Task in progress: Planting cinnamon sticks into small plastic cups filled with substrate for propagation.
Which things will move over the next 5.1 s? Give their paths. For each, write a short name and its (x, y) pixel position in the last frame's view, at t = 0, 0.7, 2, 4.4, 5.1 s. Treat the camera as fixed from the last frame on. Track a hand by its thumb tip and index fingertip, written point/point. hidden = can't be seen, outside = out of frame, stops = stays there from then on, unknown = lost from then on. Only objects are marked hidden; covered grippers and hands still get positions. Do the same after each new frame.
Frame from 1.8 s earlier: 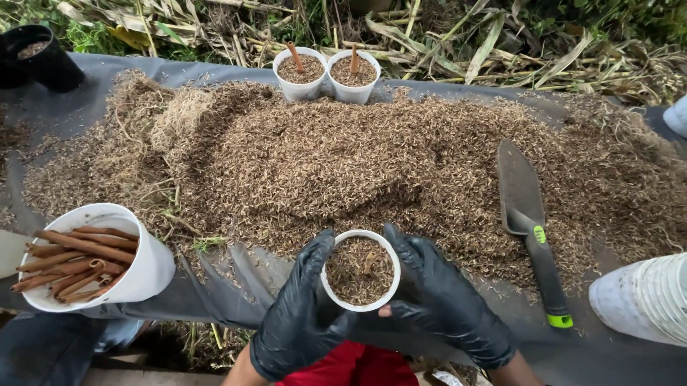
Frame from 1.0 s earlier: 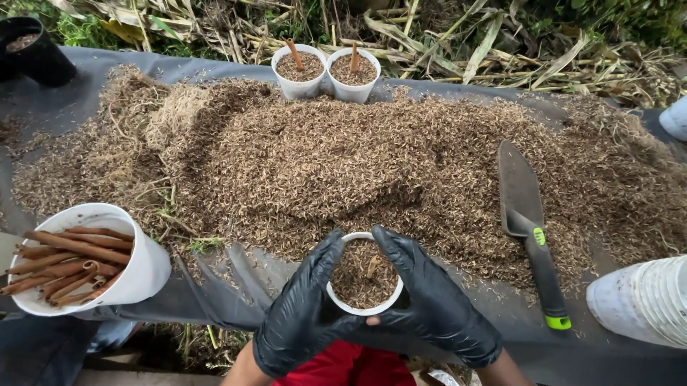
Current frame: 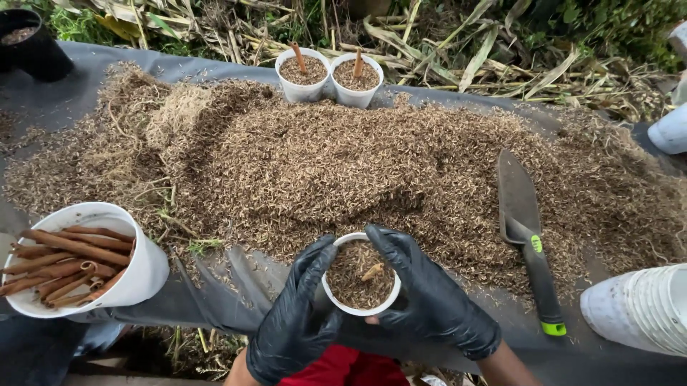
white plastic cup with substrate and cinnamon stick: (361, 274) (369, 273) (414, 223) (422, 67) (407, 79)
right hand: (362, 324)/(372, 229) (361, 320)/(380, 225) (405, 274)/(433, 173) (408, 97)/(427, 45) (394, 115)/(412, 65)

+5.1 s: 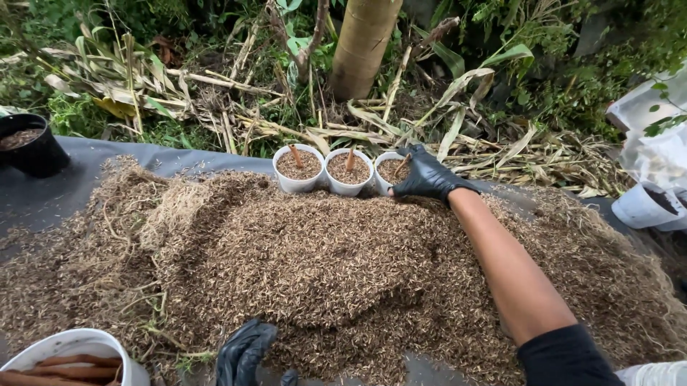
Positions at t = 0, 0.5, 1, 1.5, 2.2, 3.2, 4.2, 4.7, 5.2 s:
right hand: (382, 206)/(395, 159) (381, 206)/(397, 160) (389, 201)/(412, 150) (420, 228)/(401, 216) (440, 187)/(432, 183) (428, 209)/(419, 203) (406, 180)/(394, 178) (398, 179)/(388, 179) (388, 176)/(379, 184)

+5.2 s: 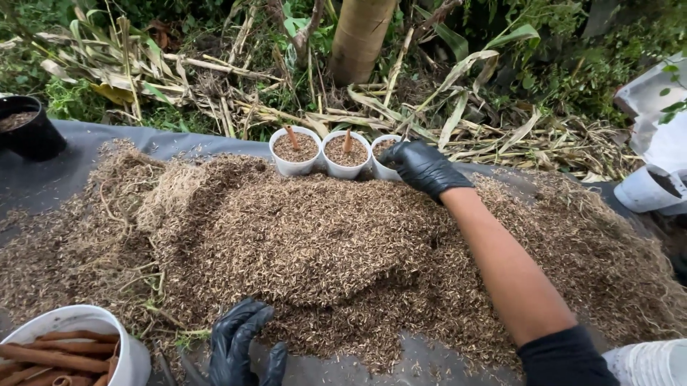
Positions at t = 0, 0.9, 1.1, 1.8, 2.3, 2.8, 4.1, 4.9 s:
right hand: (386, 156)/(377, 164) (417, 135)/(402, 147) (421, 153)/(399, 146) (413, 163)/(401, 162) (413, 157)/(396, 154) (413, 152)/(399, 152) (398, 164)/(386, 158) (394, 144)/(395, 143)

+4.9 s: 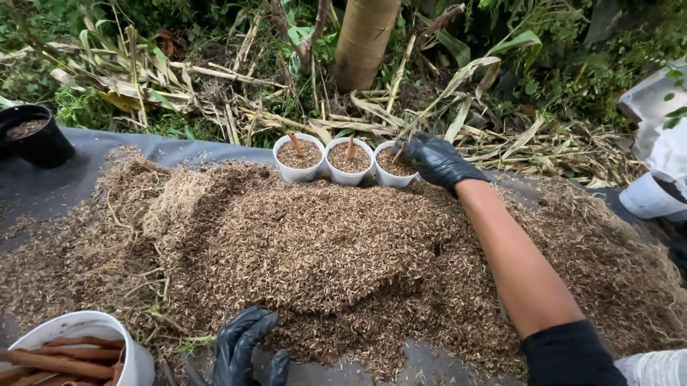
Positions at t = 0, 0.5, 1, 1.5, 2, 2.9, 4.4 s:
left hand: (285, 349)/(272, 316) (285, 350)/(273, 316) (284, 350)/(274, 318) (285, 350)/(274, 320) (294, 343)/(283, 309) (399, 177)/(388, 154) (400, 184)/(390, 174)
right hand: (397, 150)/(397, 149) (420, 163)/(400, 167) (422, 169)/(403, 169) (396, 166)/(384, 167) (422, 154)/(410, 157) (415, 163)/(404, 159) (405, 193)/(408, 187)

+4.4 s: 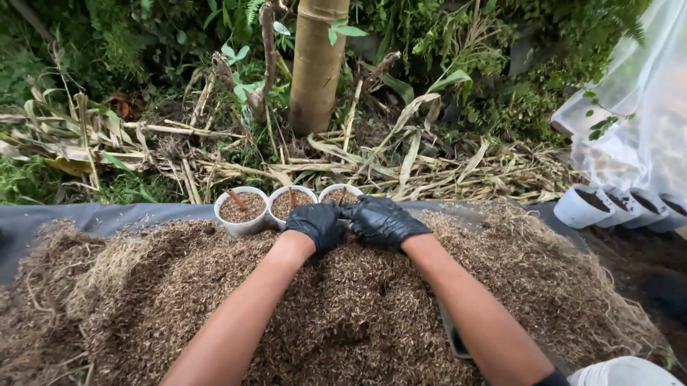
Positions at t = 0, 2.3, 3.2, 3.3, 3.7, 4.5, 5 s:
garden trowel with gray and green handle: (455, 335) (455, 335) (455, 335) (455, 335) (455, 335) (472, 332) (469, 324)
left hand: (343, 229)/(334, 219) outside outside outside outside outside outside
right hand: (351, 236)/(355, 229) outside unknown

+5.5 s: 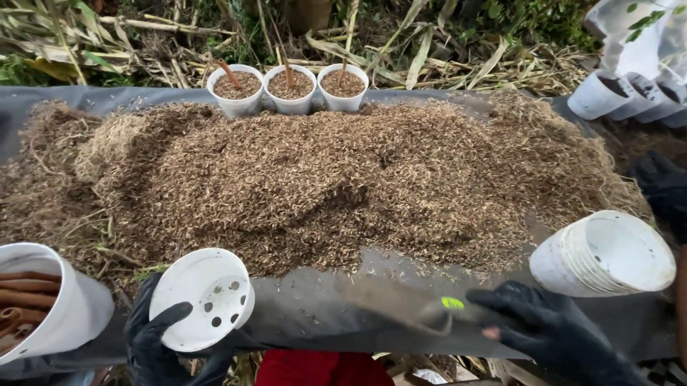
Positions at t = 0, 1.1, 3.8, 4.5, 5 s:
empty white plastic cup with drainage holes: (202, 300) hidden (264, 300) (258, 316) (258, 307)
garden trowel with gray and green handle: (419, 307) (300, 258) (352, 236) (361, 242) (367, 236)
right hand: (489, 330)/(476, 302) (345, 266)/(339, 238) (412, 229)/(389, 205) (430, 240)/(403, 216) (430, 228)/(409, 211)

